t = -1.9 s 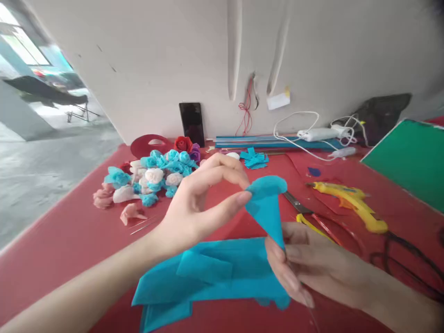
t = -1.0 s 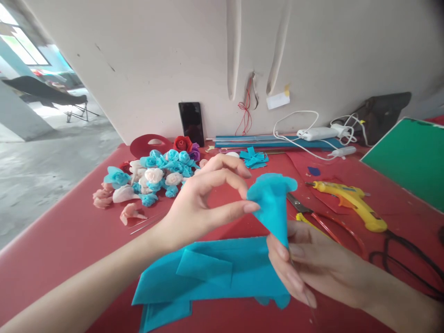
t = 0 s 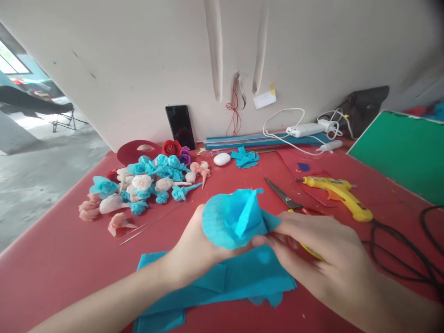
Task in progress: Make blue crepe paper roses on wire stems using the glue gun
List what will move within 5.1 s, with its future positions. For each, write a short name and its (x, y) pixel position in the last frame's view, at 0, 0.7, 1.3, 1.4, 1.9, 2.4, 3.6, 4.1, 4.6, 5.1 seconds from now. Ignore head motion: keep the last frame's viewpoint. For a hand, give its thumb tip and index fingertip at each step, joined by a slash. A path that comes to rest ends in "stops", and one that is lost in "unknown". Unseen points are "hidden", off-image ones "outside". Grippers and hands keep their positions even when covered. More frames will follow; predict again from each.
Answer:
blue crepe paper rose on wire stem: (239, 219) (246, 210) (239, 221) (239, 224) (239, 219) (249, 258) (247, 243) (245, 236) (241, 236) (239, 234)
left hand: (267, 238)/(261, 236) (271, 240)/(267, 250) (270, 244)/(269, 244) (273, 244)/(269, 244) (273, 242)/(270, 215) (258, 228)/(270, 237) (257, 246)/(264, 243) (256, 240)/(262, 233) (260, 234)/(265, 239) (263, 234)/(266, 235)
right hand: (268, 235)/(269, 249) (259, 243)/(260, 263) (261, 247)/(274, 265) (260, 248)/(274, 261) (265, 235)/(292, 255) (280, 262)/(297, 282) (275, 252)/(290, 258) (277, 241)/(279, 248) (275, 241)/(278, 251) (276, 238)/(273, 245)

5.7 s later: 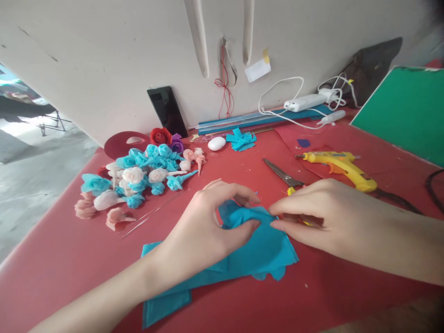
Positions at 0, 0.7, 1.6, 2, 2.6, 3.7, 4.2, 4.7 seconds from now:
blue crepe paper rose on wire stem: (241, 216) (243, 218) (248, 216) (248, 213) (252, 205) (245, 200) (245, 204) (243, 206)
yellow hot glue gun: (340, 164) (340, 164) (340, 164) (340, 164) (340, 164) hidden hidden (356, 177)
left hand: (252, 218)/(258, 204) (257, 224)/(261, 216) (263, 223)/(267, 218) (263, 222)/(266, 216) (261, 209)/(259, 207) (253, 203)/(245, 201) (256, 205)/(247, 205) (257, 206)/(249, 205)
right hand: (275, 222)/(285, 230) (267, 220)/(275, 227) (272, 216)/(278, 226) (275, 207)/(278, 220) (342, 121)/(339, 126) unknown

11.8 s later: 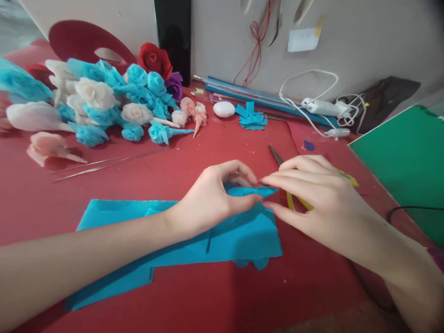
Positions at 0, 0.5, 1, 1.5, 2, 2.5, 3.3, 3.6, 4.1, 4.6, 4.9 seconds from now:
blue crepe paper rose on wire stem: (250, 192) (249, 192) (251, 193) (248, 192) (248, 192) (245, 191) (251, 205) (250, 204) (250, 189) (268, 142) (267, 153)
left hand: (266, 196)/(258, 187) (266, 197)/(258, 185) (267, 199)/(259, 185) (266, 200)/(260, 183) (269, 200)/(262, 183) (269, 198)/(263, 183) (257, 208)/(265, 204) (256, 206)/(265, 203) (261, 199)/(265, 163) (304, 180)/(295, 203) (304, 175)/(284, 216)
right hand: (267, 193)/(264, 186) (269, 194)/(263, 195) (271, 197)/(263, 190) (272, 197)/(265, 192) (272, 196)/(265, 191) (274, 197)/(258, 188) (277, 199)/(273, 202) (275, 200)/(275, 212) (274, 194)/(270, 199) (292, 172)/(269, 185) (284, 180)/(254, 180)

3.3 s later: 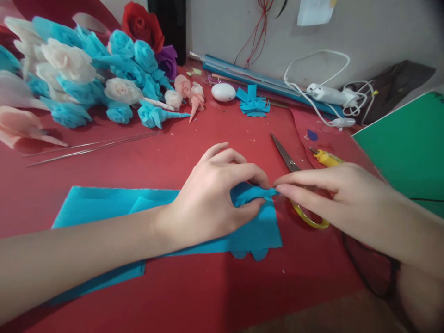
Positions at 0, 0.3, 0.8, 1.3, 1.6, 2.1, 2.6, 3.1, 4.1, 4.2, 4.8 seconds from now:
blue crepe paper rose on wire stem: (250, 194) (249, 193) (249, 177) (275, 119) (274, 131) (302, 147) (331, 178) (332, 205) (326, 219) (331, 223) (338, 229)
left hand: (257, 198)/(265, 192) (255, 195)/(266, 191) (261, 187)/(267, 148) (318, 162)/(304, 190) (319, 156)/(292, 204) (312, 182)/(324, 203) unknown
right hand: (279, 188)/(274, 192) (277, 189)/(276, 202) (275, 182)/(271, 188) (303, 154)/(273, 170) (293, 163)/(257, 164) (283, 188)/(259, 181) (308, 171)/(292, 167) (304, 167)/(295, 145) (326, 166)/(292, 156) (325, 170)/(290, 156) (323, 178)/(284, 175)

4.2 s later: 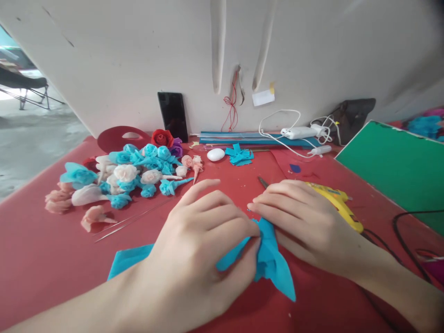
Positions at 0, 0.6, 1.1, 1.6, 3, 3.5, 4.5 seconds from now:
blue crepe paper rose on wire stem: (271, 256) (271, 260) (273, 258) (275, 262) (287, 266) (291, 257) (290, 246)
left hand: (249, 237)/(258, 248) (250, 231)/(264, 230) (261, 233)/(267, 232) (257, 248)/(271, 251) (266, 238)/(262, 264) (269, 251)/(254, 276) (262, 244)/(259, 262)
right hand: (269, 220)/(253, 211) (267, 227)/(250, 225) (268, 228)/(256, 233) (272, 227)/(264, 231) (269, 232)/(259, 241) (259, 236)/(259, 239) (259, 235)/(259, 246)

